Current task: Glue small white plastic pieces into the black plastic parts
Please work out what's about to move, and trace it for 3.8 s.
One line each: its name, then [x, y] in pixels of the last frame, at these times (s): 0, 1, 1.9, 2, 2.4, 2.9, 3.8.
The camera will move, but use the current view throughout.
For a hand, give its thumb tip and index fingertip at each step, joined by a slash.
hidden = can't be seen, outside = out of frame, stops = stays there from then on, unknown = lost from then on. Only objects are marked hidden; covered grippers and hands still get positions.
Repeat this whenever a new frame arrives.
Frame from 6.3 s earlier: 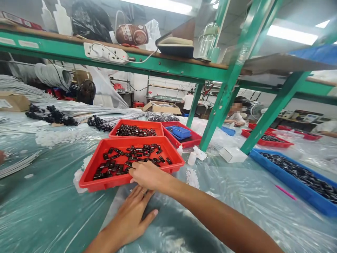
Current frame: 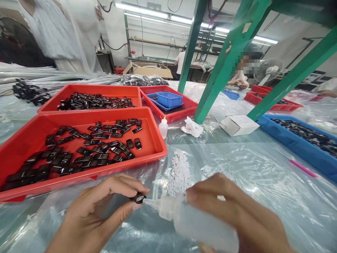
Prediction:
black plastic part: [138, 198] [142, 195] [96, 154] [93, 153] [116, 168] [128, 183] [126, 182]
small white plastic piece: hidden hidden hidden hidden [132, 187] [134, 180] [137, 178]
left hand: [136, 198]/[132, 199] [143, 195]/[137, 195] [100, 154]/[101, 148] [99, 154]/[102, 148] [121, 168]/[123, 165] [131, 184]/[133, 182] [134, 181]/[132, 179]

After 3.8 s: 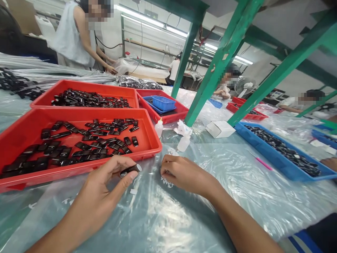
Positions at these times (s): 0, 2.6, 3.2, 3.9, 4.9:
translucent glue bottle: [184, 143] [184, 143] [184, 143] [184, 143] [171, 165]
right hand: [166, 172]/[165, 181] [208, 173]/[197, 173] [164, 173]/[157, 180] [193, 138]/[193, 135] [170, 170]/[168, 162]

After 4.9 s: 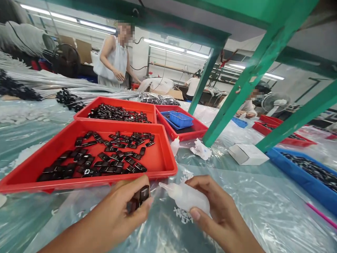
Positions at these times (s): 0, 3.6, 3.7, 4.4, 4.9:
translucent glue bottle: [187, 198] hidden hidden [201, 164] [202, 167]
black plastic part: [143, 195] [156, 204] [155, 202] [148, 182] [150, 180]
left hand: [150, 196]/[143, 209] [147, 200]/[163, 196] [147, 198]/[162, 195] [147, 183]/[158, 180] [148, 183]/[156, 180]

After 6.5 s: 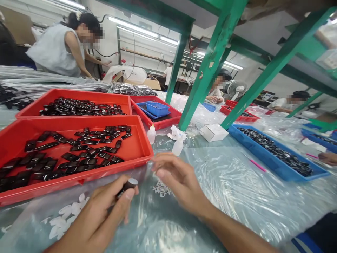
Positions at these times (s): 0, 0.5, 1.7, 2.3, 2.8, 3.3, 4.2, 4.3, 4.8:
black plastic part: [128, 187] [107, 198] [137, 212] [228, 183] [269, 169] hidden hidden hidden hidden
small white plastic piece: [133, 181] hidden [142, 212] hidden hidden hidden hidden hidden hidden
left hand: [132, 192]/[130, 212] [124, 184]/[99, 205] unknown
right hand: [155, 172]/[148, 168] [156, 187]/[155, 192] [140, 213]/[148, 202] unknown

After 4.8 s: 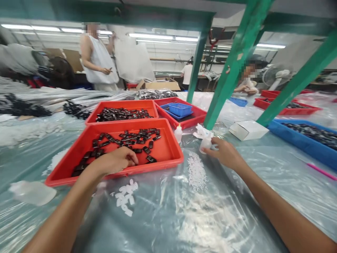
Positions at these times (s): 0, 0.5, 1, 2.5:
red plastic tray of black parts: [122, 149] [126, 156] [118, 155] [118, 155]
translucent glue bottle: [206, 144] [198, 148] [190, 170] [198, 174]
black plastic part: hidden [127, 168] [153, 162] hidden
left hand: [142, 163]/[136, 166] [135, 171]/[134, 168] [156, 161]/[161, 159] unknown
right hand: [203, 148]/[208, 146] [194, 154]/[193, 144] [187, 179]/[182, 163] [198, 184]/[192, 170]

